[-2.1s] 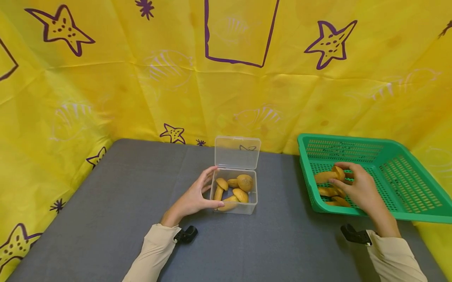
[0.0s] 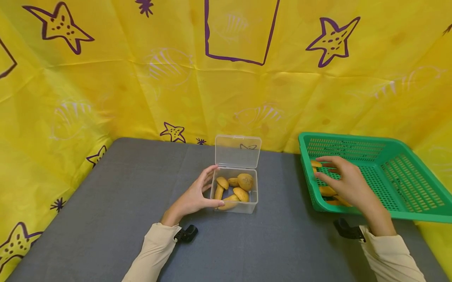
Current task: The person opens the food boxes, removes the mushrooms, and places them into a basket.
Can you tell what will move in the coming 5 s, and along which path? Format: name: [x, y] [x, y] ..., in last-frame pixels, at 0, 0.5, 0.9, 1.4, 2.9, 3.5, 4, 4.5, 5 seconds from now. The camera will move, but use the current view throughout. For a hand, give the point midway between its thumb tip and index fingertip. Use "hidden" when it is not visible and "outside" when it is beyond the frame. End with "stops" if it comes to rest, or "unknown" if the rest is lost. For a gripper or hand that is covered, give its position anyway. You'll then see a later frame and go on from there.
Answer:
right hand: [314, 168] [292, 173] [270, 179] [251, 182] [235, 184] [236, 183] stops

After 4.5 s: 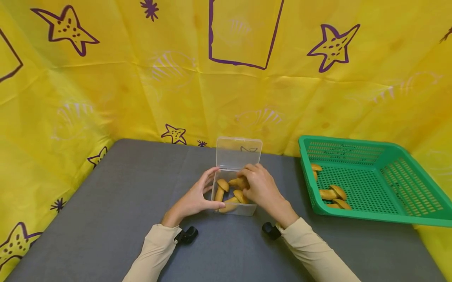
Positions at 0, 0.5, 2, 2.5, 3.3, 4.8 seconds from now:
yellow-brown mushroom: [239, 183] [241, 180] [244, 175] [271, 168] [309, 170] [334, 182]
right hand: [240, 184] [241, 184] [243, 175] [272, 169] [311, 172] [336, 183]

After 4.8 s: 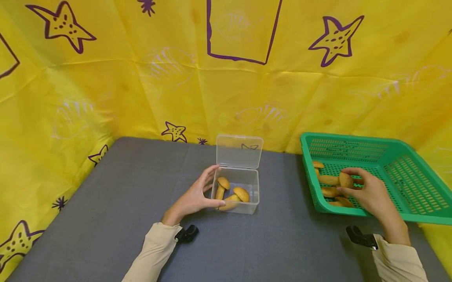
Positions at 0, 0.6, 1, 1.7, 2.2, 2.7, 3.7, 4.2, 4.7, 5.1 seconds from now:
right hand: [339, 181] [335, 183] [334, 182] [314, 178] [287, 180] [262, 182] [227, 184] [220, 184] [218, 187] [218, 187]

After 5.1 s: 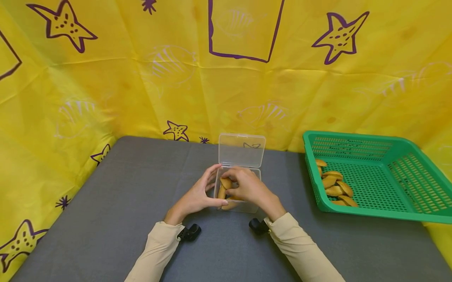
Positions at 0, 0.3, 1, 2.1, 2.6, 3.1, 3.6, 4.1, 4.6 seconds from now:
yellow-brown mushroom: [224, 186] [224, 187] [227, 188] [242, 180] [262, 178] [288, 181] [322, 177] [346, 177] [348, 185]
right hand: [220, 187] [220, 188] [220, 191] [239, 178] [261, 177] [289, 180] [324, 176] [349, 174] [352, 181]

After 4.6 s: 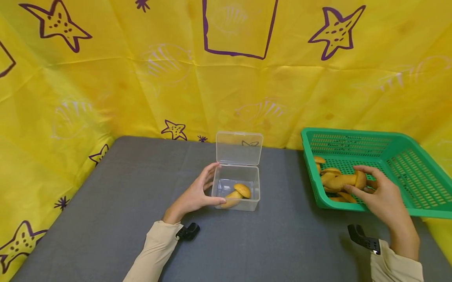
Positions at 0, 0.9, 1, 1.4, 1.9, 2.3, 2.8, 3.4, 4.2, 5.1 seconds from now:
right hand: [350, 178] [344, 180] [345, 179] [344, 177] [328, 175] [310, 180] [288, 186] [256, 194] [234, 190] [230, 191]

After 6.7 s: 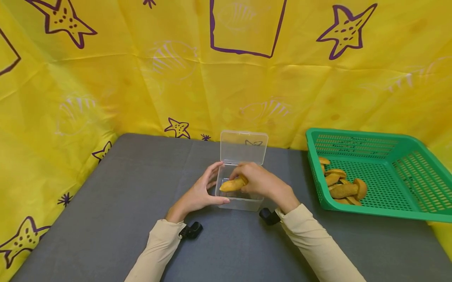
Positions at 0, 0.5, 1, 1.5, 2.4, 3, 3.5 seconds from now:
yellow-brown mushroom: [236, 184] [246, 176] [268, 167] [294, 166] [331, 171] [346, 175] [340, 177]
right hand: [234, 187] [244, 179] [265, 171] [291, 169] [329, 173] [345, 177] [336, 177]

